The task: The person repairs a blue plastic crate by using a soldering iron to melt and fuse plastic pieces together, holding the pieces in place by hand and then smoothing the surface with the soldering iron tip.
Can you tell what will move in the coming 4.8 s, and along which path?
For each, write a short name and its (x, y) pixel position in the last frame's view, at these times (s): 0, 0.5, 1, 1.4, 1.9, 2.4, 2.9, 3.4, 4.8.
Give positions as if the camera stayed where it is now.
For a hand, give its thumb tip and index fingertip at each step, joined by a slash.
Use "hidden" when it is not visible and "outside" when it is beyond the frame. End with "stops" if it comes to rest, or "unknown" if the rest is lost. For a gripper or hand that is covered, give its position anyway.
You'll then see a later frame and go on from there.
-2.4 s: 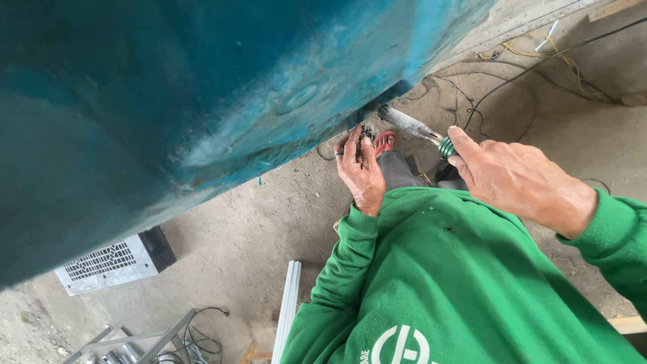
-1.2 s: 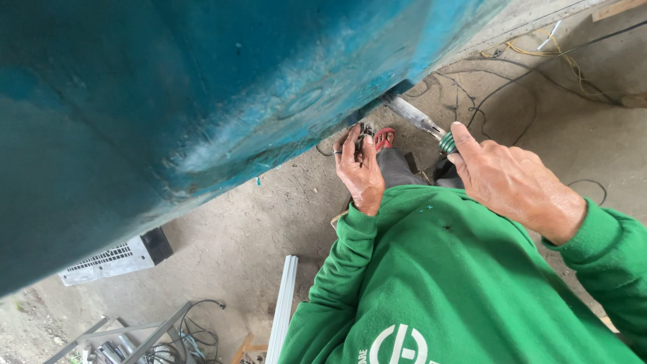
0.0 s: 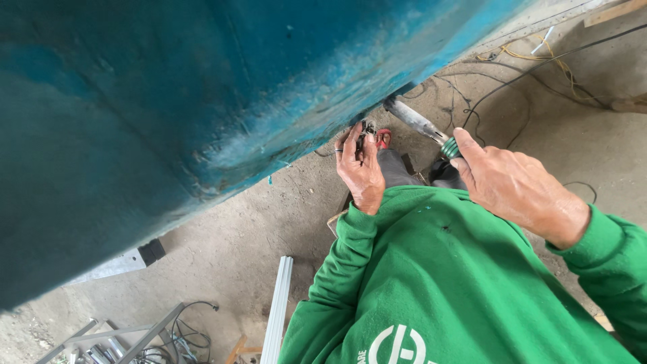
soldering iron with green and black handle: (445, 144) (448, 138) (447, 129) (443, 132) (440, 138) (436, 137) (446, 130) (440, 146) (457, 144)
left hand: (370, 137)/(360, 123) (371, 136)/(363, 122) (373, 136)/(364, 122) (372, 137)/(363, 124) (371, 138)/(364, 124) (371, 137)/(364, 124) (371, 138)/(362, 125) (371, 137)/(363, 121) (349, 135)/(358, 126)
right hand: (458, 169)/(462, 131) (460, 163)/(465, 124) (456, 156)/(466, 117) (452, 154)/(460, 122) (453, 160)/(458, 127) (448, 161)/(454, 127) (458, 153)/(464, 119) (456, 168)/(459, 135) (472, 170)/(468, 133)

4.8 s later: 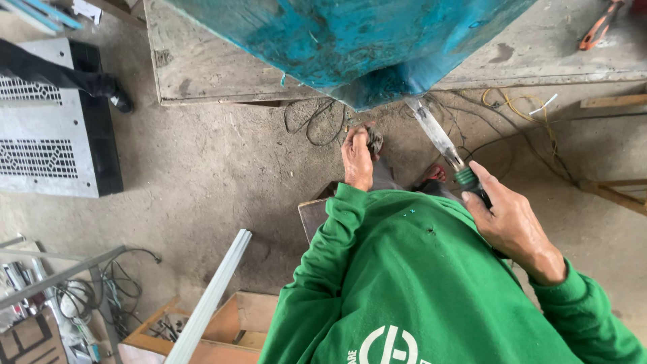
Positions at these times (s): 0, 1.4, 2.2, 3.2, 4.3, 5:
soldering iron with green and black handle: (460, 169) (425, 213) (426, 205) (419, 223) (424, 231) (424, 212)
small crumpled wad of gray wire mesh: (373, 143) (363, 155) (364, 152) (408, 244) (368, 163) hidden
left hand: (361, 131)/(372, 126) (373, 158)/(378, 150) (378, 156)/(378, 148) (419, 267)/(416, 254) (380, 169)/(369, 150) (383, 156)/(373, 142)
right hand: (466, 196)/(473, 162) (428, 234)/(435, 211) (423, 234)/(442, 205) (416, 248)/(429, 219) (421, 255)/(433, 228) (421, 246)/(436, 213)

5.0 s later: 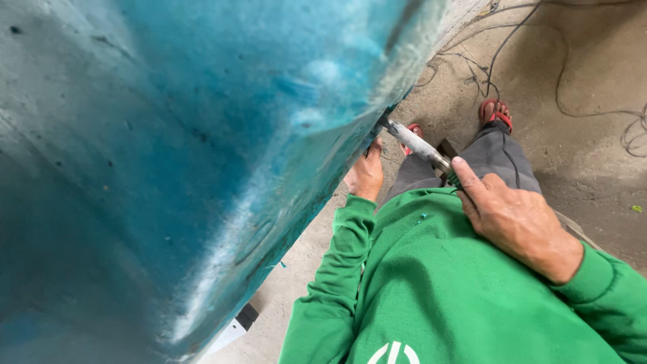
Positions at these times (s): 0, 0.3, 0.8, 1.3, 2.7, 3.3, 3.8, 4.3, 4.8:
soldering iron with green and black handle: (446, 168) (451, 167) (443, 162) (448, 149) (436, 143) (429, 146) (428, 139) (426, 113) (442, 117)
small crumpled wad of gray wire mesh: hidden hidden hidden (369, 152) (373, 157) (369, 151) (366, 146) (365, 143) (369, 138)
left hand: (381, 140)/(366, 133) (383, 137)/(369, 130) (381, 138)/(371, 134) (386, 144)/(364, 134) (395, 149)/(380, 147) (399, 149)/(393, 143) (384, 136)/(369, 132) (382, 130)/(364, 133) (382, 124)/(368, 132)
right hand: (465, 203)/(459, 162) (461, 194)/(459, 151) (452, 194)/(453, 152) (463, 179)/(462, 136) (450, 168)/(448, 129) (440, 169)/(438, 129) (447, 166)/(437, 120) (445, 138)/(440, 97) (467, 137)/(453, 97)

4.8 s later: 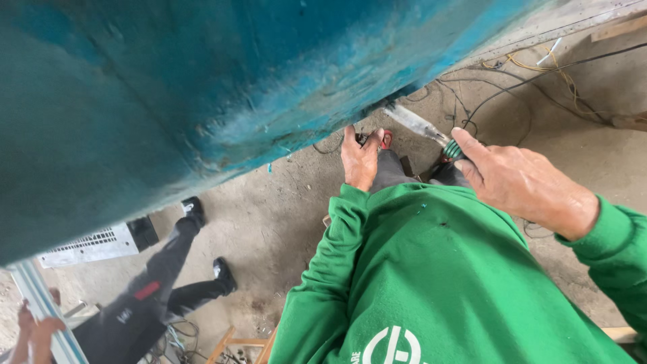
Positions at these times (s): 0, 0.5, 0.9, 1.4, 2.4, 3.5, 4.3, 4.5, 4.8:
soldering iron with green and black handle: (447, 145) (437, 160) (445, 142) (449, 151) (442, 138) (425, 141) (417, 144) (415, 152) (419, 157)
small crumpled wad of gray wire mesh: (362, 139) (358, 143) (362, 141) (363, 142) (401, 156) (356, 142) stops
left hand: (380, 130)/(363, 132) (374, 134)/(352, 126) (380, 132)/(352, 118) (381, 132)/(348, 113) (417, 152)/(415, 150) (369, 130)/(338, 115) (366, 133)/(338, 114) (367, 134)/(339, 113) (369, 137)/(344, 117)
right hand: (462, 170)/(462, 131) (445, 188)/(450, 148) (455, 172)/(461, 129) (459, 179)/(460, 137) (448, 159)/(450, 123) (434, 163)/(429, 131) (427, 164)/(424, 134) (427, 170)/(421, 147) (430, 178)/(423, 156)

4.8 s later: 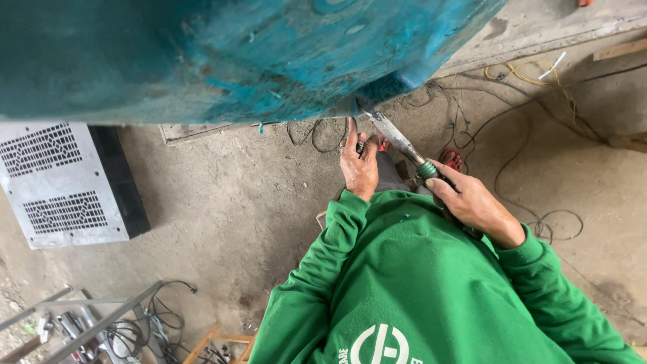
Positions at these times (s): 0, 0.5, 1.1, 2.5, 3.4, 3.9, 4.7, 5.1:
soldering iron with green and black handle: (421, 163) (429, 176) (430, 180) (429, 207) (441, 194) (449, 179) (469, 174) (469, 180)
small crumpled wad of gray wire mesh: (361, 147) (362, 149) (367, 157) (366, 159) (364, 158) (371, 172) (377, 154) (377, 153)
left hand: (374, 140)/(352, 118) (378, 142)/(367, 131) (386, 153)/(369, 132) (385, 160)/(374, 137) (384, 160)/(370, 134) (380, 157)/(376, 154) (377, 153)/(377, 133) (379, 150)/(375, 132)
right hand: (429, 183)/(425, 162) (435, 196)/(435, 171) (428, 208)/(448, 177) (433, 232)/(434, 203) (436, 221)/(456, 187) (449, 204)/(465, 171) (475, 203)/(483, 171) (473, 206)/(482, 172)

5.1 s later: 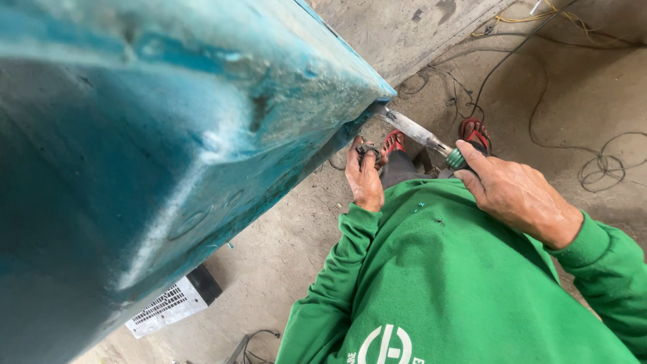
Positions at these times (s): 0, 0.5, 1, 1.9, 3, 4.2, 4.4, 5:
soldering iron with green and black handle: (449, 154) (441, 153) (427, 151) (430, 143) (421, 153) (500, 165) (558, 134) outside
small crumpled wad of gray wire mesh: (369, 154) (368, 153) (364, 153) (360, 152) (359, 160) (393, 162) (444, 135) (611, 9)
left hand: (370, 151)/(362, 136) (373, 151)/(362, 140) (372, 150)/(363, 139) (363, 150)/(355, 141) (367, 156)/(354, 145) (396, 166)/(397, 156) (435, 137)/(445, 119) (622, 19)/(618, 13)
right hand: (461, 178)/(461, 142) (453, 176)/(456, 142) (440, 174)/(441, 140) (442, 166)/(438, 131) (434, 178)/(437, 141) (506, 195)/(505, 164) (548, 174)/(554, 139) outside

